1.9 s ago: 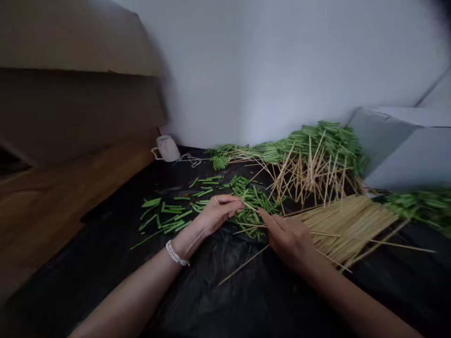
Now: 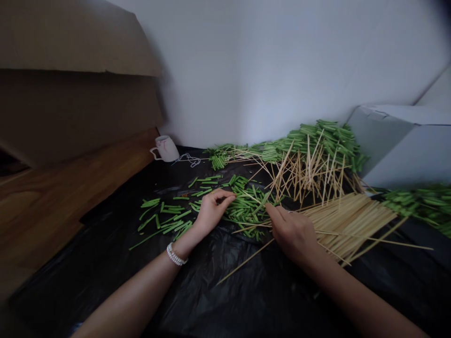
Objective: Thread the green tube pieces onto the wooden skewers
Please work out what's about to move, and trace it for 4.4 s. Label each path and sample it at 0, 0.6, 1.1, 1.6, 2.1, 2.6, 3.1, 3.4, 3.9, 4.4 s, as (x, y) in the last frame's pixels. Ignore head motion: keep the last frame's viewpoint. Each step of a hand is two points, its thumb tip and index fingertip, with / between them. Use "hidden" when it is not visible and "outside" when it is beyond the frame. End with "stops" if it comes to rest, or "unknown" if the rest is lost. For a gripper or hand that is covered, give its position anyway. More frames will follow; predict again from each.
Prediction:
green tube piece: (266, 198) (262, 201) (261, 201) (260, 202) (259, 203) (260, 203) (260, 203) (260, 205) stops
green tube piece: hidden hidden (235, 191) (236, 195) (240, 194) (237, 193) (239, 192) (239, 194) (240, 196) (242, 197)
right hand: (277, 217)/(266, 206) (275, 218)/(264, 208) (273, 219)/(262, 210) (272, 220)/(261, 210) (271, 221)/(260, 211) (270, 220)/(260, 211) (271, 220)/(260, 211) (270, 222)/(259, 213) (271, 223)/(258, 213) (268, 223)/(258, 216)

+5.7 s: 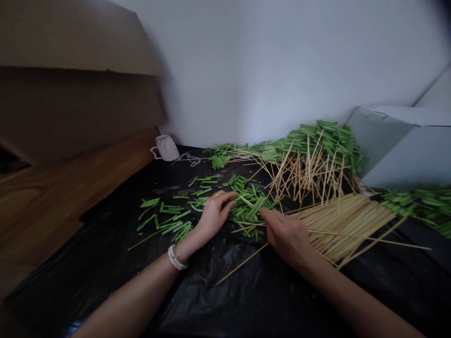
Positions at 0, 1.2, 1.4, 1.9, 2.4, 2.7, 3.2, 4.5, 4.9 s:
green tube piece: hidden (240, 196) (242, 198) (250, 208) (254, 201) (254, 202) stops
left hand: (237, 202)/(241, 197) (239, 200)/(240, 199) (241, 203)/(241, 203) (249, 211)/(249, 213) (231, 205)/(236, 198) (230, 206)/(232, 206) (234, 195)/(235, 194) (237, 199)/(238, 197) (239, 202)/(239, 201)

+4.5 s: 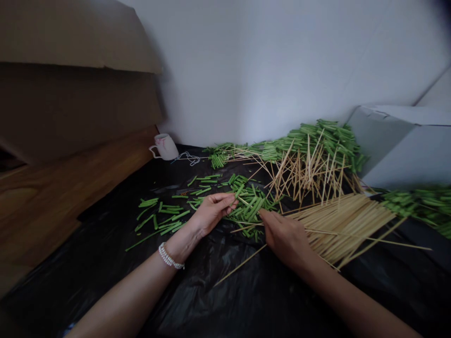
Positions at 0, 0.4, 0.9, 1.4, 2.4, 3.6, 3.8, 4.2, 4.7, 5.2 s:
green tube piece: (239, 192) (239, 195) (241, 199) (247, 206) (250, 200) (249, 202) (248, 203) (247, 203) (247, 205) (246, 207)
left hand: (237, 199)/(237, 197) (238, 201)/(238, 201) (241, 206)/(240, 205) (250, 216)/(246, 211) (224, 202)/(224, 200) (232, 196)/(232, 193) (235, 200)/(234, 195) (235, 200)/(235, 196) (236, 204)/(235, 200) (237, 206)/(236, 203)

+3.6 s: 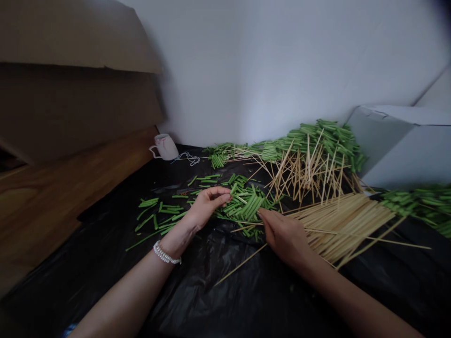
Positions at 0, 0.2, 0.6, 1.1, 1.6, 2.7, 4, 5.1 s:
green tube piece: (233, 191) (235, 193) (236, 192) (237, 196) (237, 198) (248, 198) (245, 201) (242, 206)
green tube piece: hidden hidden hidden hidden hidden hidden (234, 195) (239, 204)
left hand: (232, 196)/(232, 193) (234, 200)/(234, 195) (235, 200)/(235, 196) (236, 203)/(235, 199) (237, 206)/(236, 203) (232, 203)/(233, 203) (235, 200)/(233, 196) (239, 207)/(236, 202)

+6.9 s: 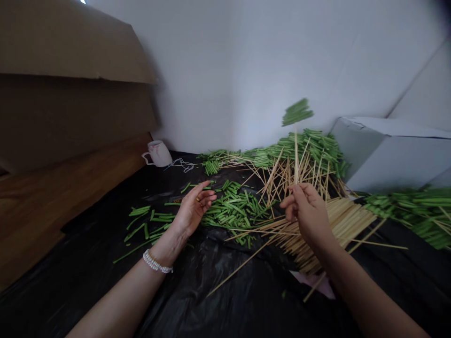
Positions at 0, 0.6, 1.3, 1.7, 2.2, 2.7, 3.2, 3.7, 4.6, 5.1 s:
wooden skewer: (296, 158) (297, 167) (316, 155) (319, 152) (314, 166) hidden hidden hidden hidden hidden
wooden skewer: hidden hidden hidden hidden (272, 232) (250, 223) (257, 210) (255, 209) (254, 210) (250, 207)
green tube piece: (298, 118) (310, 120) (323, 123) (325, 121) hidden hidden hidden hidden hidden hidden
green tube piece: (297, 115) (310, 118) (323, 120) (325, 118) hidden hidden hidden hidden hidden hidden
green tube piece: (297, 113) (310, 115) (324, 117) (325, 115) hidden hidden hidden hidden hidden hidden
green tube piece: (297, 109) (310, 112) (325, 115) (325, 113) hidden hidden hidden hidden hidden hidden
green tube piece: (297, 106) (310, 109) (325, 112) (325, 111) hidden hidden hidden hidden hidden hidden
green tube piece: (297, 103) (310, 106) (325, 109) (325, 108) hidden hidden hidden hidden hidden hidden
left hand: (204, 185)/(209, 182) (210, 191)/(214, 185) (215, 194)/(218, 190) (226, 203)/(227, 201) (236, 231)/(237, 228) (234, 219)/(234, 222) (221, 207)/(228, 200) (235, 222)/(235, 219) (233, 222)/(236, 221) (223, 201)/(228, 200)
right hand: (294, 185)/(291, 189) (296, 184)/(292, 184) (305, 181)/(303, 184) (312, 179)/(308, 183) (310, 182)/(314, 177) (255, 225)/(254, 227) (273, 219)/(266, 218) (272, 218)/(261, 212) (270, 219)/(259, 212) (267, 219)/(256, 208)

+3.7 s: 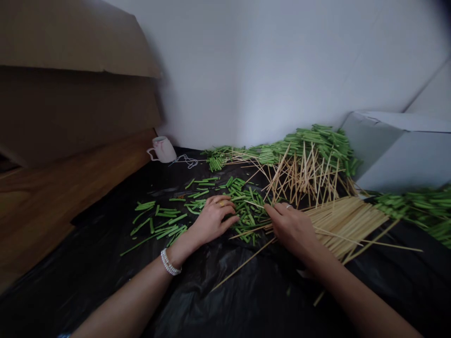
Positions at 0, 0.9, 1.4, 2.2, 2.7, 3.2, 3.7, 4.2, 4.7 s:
wooden skewer: (260, 207) (259, 207) (255, 204) (252, 208) (252, 209) (251, 212) (252, 212) (251, 216) (251, 217)
green tube piece: hidden hidden (233, 196) (233, 196) (234, 198) (234, 201) (236, 204) (237, 207) (239, 209)
left hand: (239, 219)/(240, 216) (237, 218)/(241, 217) (228, 197)/(232, 196) (234, 202)/(237, 199) (235, 204)/(233, 201) (236, 207)/(235, 204) (237, 209)/(235, 206) stops
right hand: (278, 216)/(266, 209) (275, 217)/(264, 209) (272, 217)/(261, 205) (271, 219)/(258, 208) (270, 221)/(257, 210) (269, 224)/(256, 214) (270, 225)/(257, 215) (260, 222)/(255, 231) (259, 222)/(254, 229)

